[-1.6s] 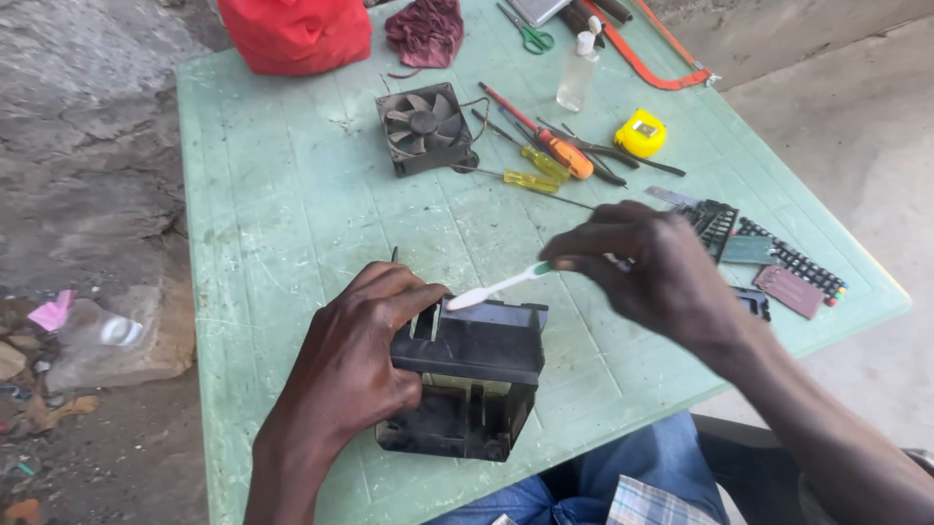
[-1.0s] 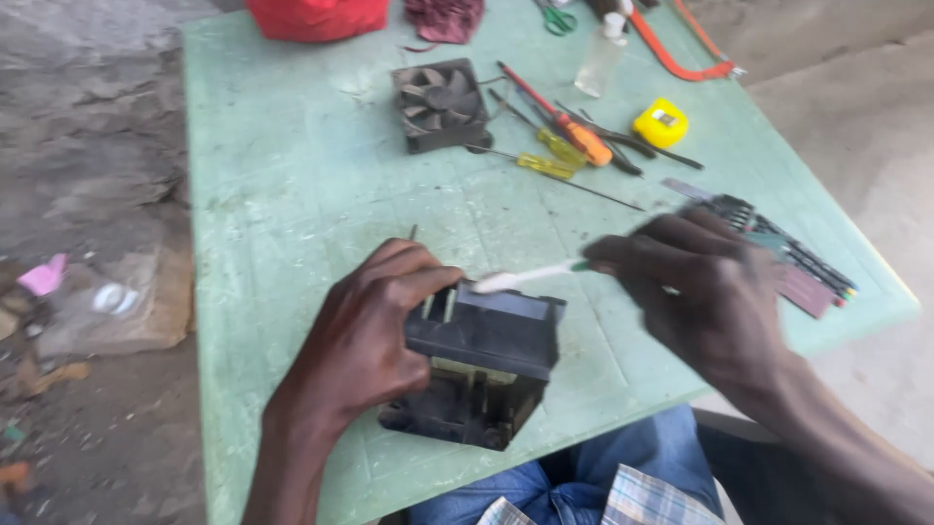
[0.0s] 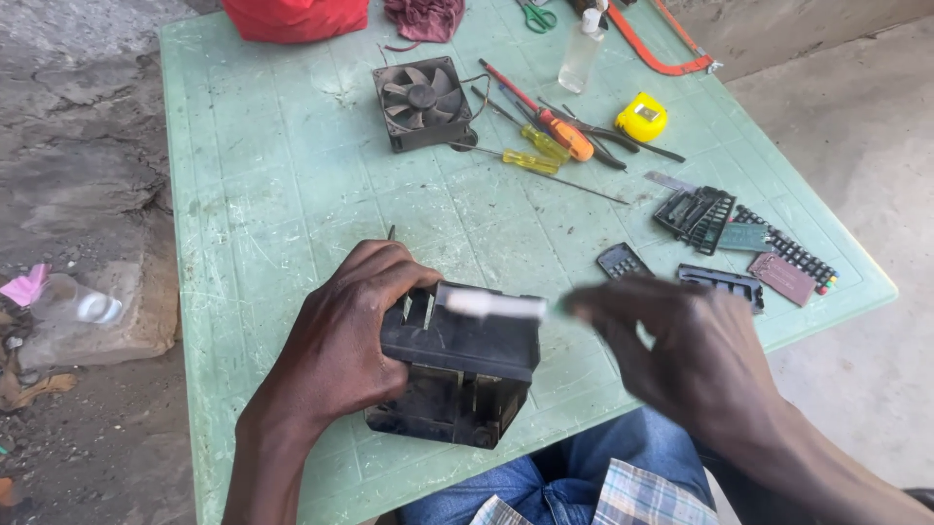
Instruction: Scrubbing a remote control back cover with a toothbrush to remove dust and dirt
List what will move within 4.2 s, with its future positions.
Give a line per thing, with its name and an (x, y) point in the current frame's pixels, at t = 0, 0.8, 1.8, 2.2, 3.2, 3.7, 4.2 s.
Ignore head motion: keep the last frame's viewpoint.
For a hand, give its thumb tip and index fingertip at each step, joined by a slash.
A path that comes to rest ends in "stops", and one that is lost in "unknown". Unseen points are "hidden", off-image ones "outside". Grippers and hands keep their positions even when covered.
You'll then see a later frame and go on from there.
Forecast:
black plastic fan housing: (455, 359) (447, 318) (444, 282) (446, 278) (453, 275) (445, 254) (446, 260)
white and green toothbrush: (518, 308) (638, 257) (443, 290) (461, 303) (476, 287) (518, 311) (445, 335)
left hand: (390, 370)/(437, 293) (386, 356)/(409, 265) (432, 304)/(399, 261) (417, 319)/(398, 248) (430, 295)/(407, 251) (458, 354)/(366, 222) (447, 334)/(389, 257)
right hand: (578, 312)/(566, 304) (701, 279)/(681, 266) (477, 342)/(459, 320) (506, 355)/(479, 321) (533, 343)/(525, 335) (572, 362)/(540, 339) (501, 387)/(462, 350)

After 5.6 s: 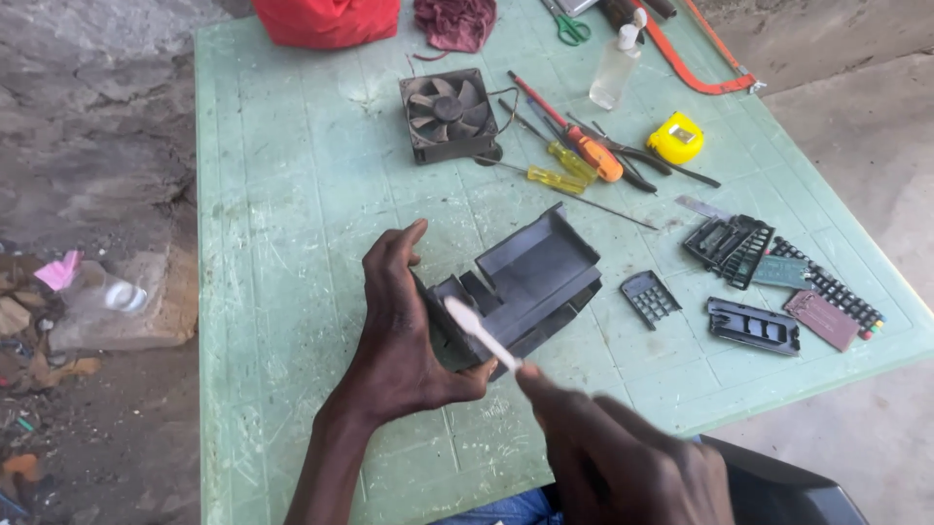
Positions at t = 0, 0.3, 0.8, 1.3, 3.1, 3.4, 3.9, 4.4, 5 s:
white and green toothbrush: (499, 351) (494, 326) (488, 320) (513, 345) hidden (492, 383) (445, 356) (480, 348) (491, 317)
left hand: (489, 371)/(422, 226) (492, 369)/(423, 224) (497, 370)/(422, 223) (498, 368)/(423, 225) (460, 348)/(401, 258) (479, 367)/(404, 280) (494, 372)/(407, 296) (495, 373)/(414, 286) (502, 359)/(423, 271)
right hand: (556, 421)/(518, 373) (569, 403)/(521, 351) (541, 386)/(517, 353) (588, 400)/(540, 362) unknown

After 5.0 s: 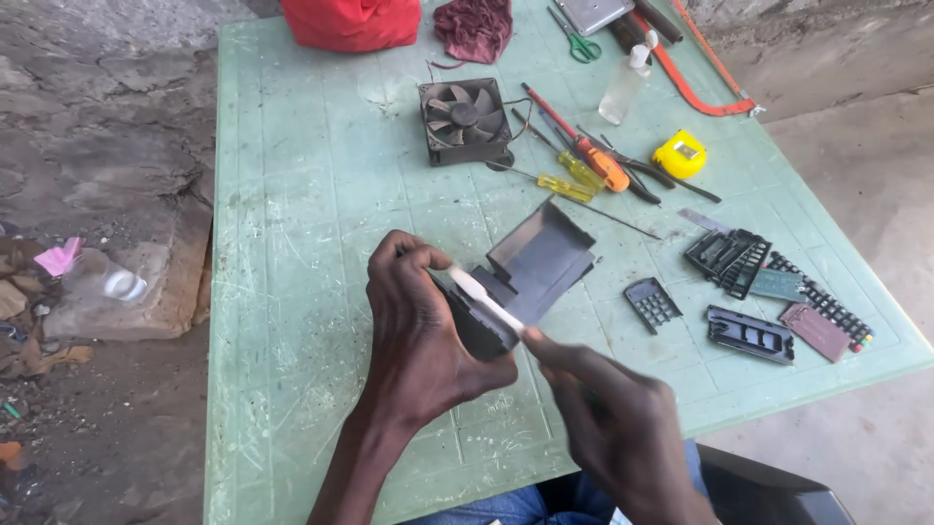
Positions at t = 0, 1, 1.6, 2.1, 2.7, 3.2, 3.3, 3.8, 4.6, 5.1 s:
black plastic fan housing: (514, 280) (531, 306) (531, 282) (554, 294) (541, 293) (525, 270) (525, 270) (518, 267) (478, 296) (474, 273)
white and green toothbrush: (504, 314) (572, 307) (601, 331) (579, 290) (546, 310) (634, 391) (630, 389) (557, 405) (630, 384) (645, 409)
left hand: (510, 356)/(440, 267) (540, 398)/(529, 223) (527, 361)/(539, 208) (537, 385)/(572, 231) (498, 371)/(520, 345) (504, 381)/(540, 376) (507, 379)/(514, 345) (526, 310)/(517, 308) (401, 238)/(432, 180) (371, 225)/(398, 220)
right hand: (555, 381)/(534, 347) (625, 356)/(608, 314) (653, 400)/(637, 357) (613, 366)/(599, 322) (597, 379)/(602, 352) (667, 431)/(639, 450) (663, 431)/(637, 434) (592, 449)/(577, 429) (663, 431)/(653, 413) (672, 456)/(659, 436)

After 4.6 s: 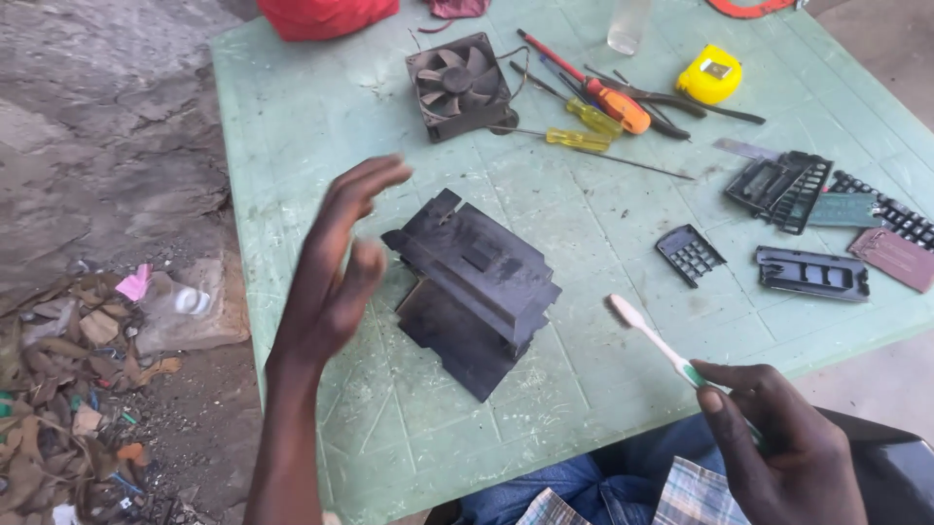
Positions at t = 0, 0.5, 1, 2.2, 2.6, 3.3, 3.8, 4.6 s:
black plastic fan housing: (473, 289) (478, 259) (452, 264) (458, 250) (475, 253) (494, 238) (498, 215) (491, 202)
white and green toothbrush: (667, 350) (685, 377) (491, 334) (503, 342) (573, 302) (539, 303) (583, 265) (529, 270)
left hand: (369, 248)/(412, 171) (359, 229)/(393, 214) (343, 305)/(368, 278) (359, 295)/(368, 273) (415, 255)/(407, 257) (420, 245)/(412, 247) (483, 98)/(436, 121) (468, 82)/(429, 110)
right hand: (708, 398)/(696, 379) (719, 425)/(704, 404) (539, 406)/(504, 347) (550, 405)/(514, 348) (658, 392)/(628, 355) (590, 355)/(557, 317) (638, 318)/(605, 276) (577, 297)/(545, 271)

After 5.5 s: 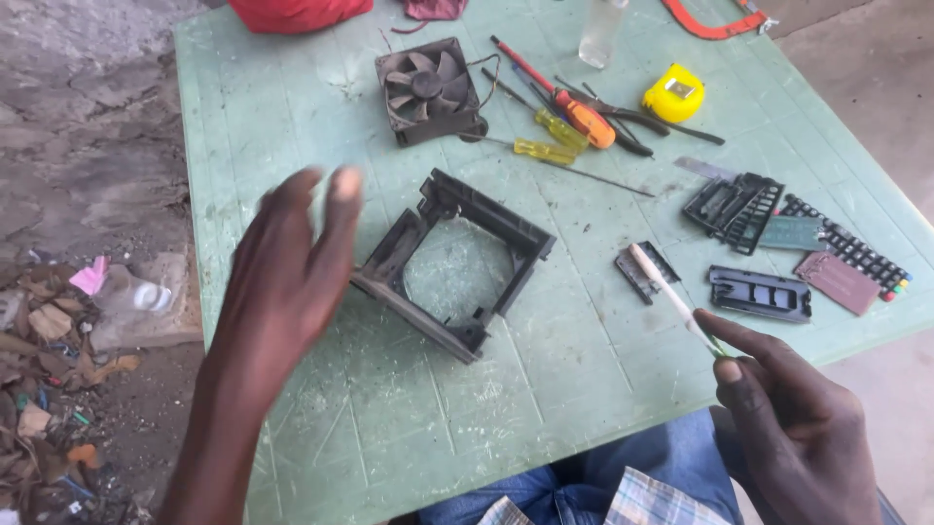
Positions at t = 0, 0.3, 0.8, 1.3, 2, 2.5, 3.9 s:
black plastic fan housing: (455, 265) (448, 263) (390, 362) (438, 326) (467, 271) (470, 259) (479, 251)
white and green toothbrush: (683, 311) (651, 278) (654, 317) (506, 304) (509, 284) (464, 331) (534, 282)
left hand: (356, 185)/(346, 191) (423, 299)/(392, 304) (357, 288)/(335, 318) (406, 205)/(423, 204) (462, 282)/(397, 209) (463, 241)/(416, 182) (504, 201)/(465, 202)
right hand: (718, 364)/(692, 321) (690, 333)/(676, 290) (698, 385)/(674, 336) (563, 334)/(528, 311) (560, 329)/(526, 301) (518, 333)/(487, 318) (585, 318)/(547, 298)

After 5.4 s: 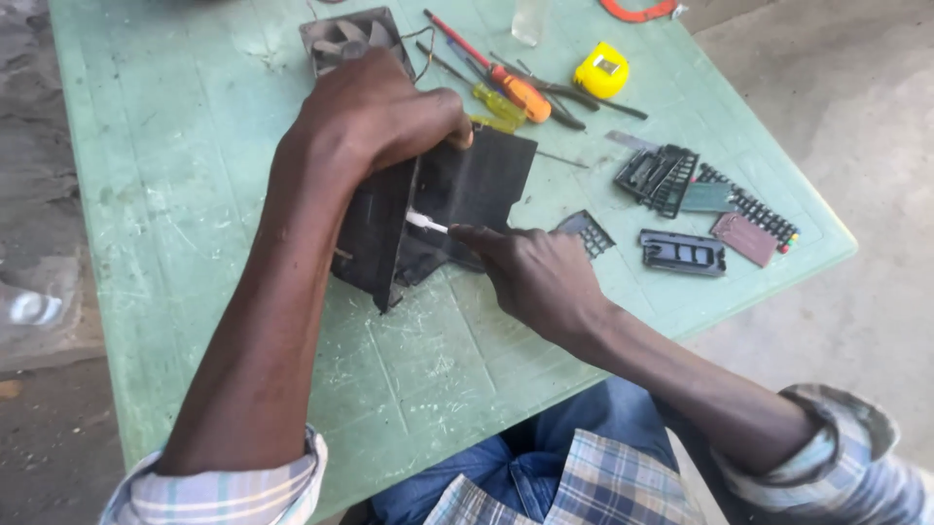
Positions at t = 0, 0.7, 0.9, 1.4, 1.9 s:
black plastic fan housing: (426, 207) (425, 212) (420, 202) (400, 217) (403, 229)
white and green toothbrush: (436, 226) (447, 218) (445, 210) (490, 243) (447, 217)
left hand: (466, 138)/(423, 142) (459, 128)/(439, 128) (459, 124)/(424, 132) (322, 222)/(334, 207) (331, 237)/(322, 286)
right hand: (500, 230)/(459, 206) (531, 233)/(484, 204) (492, 225)/(465, 192) (539, 278)/(501, 249) (489, 234)/(498, 226)

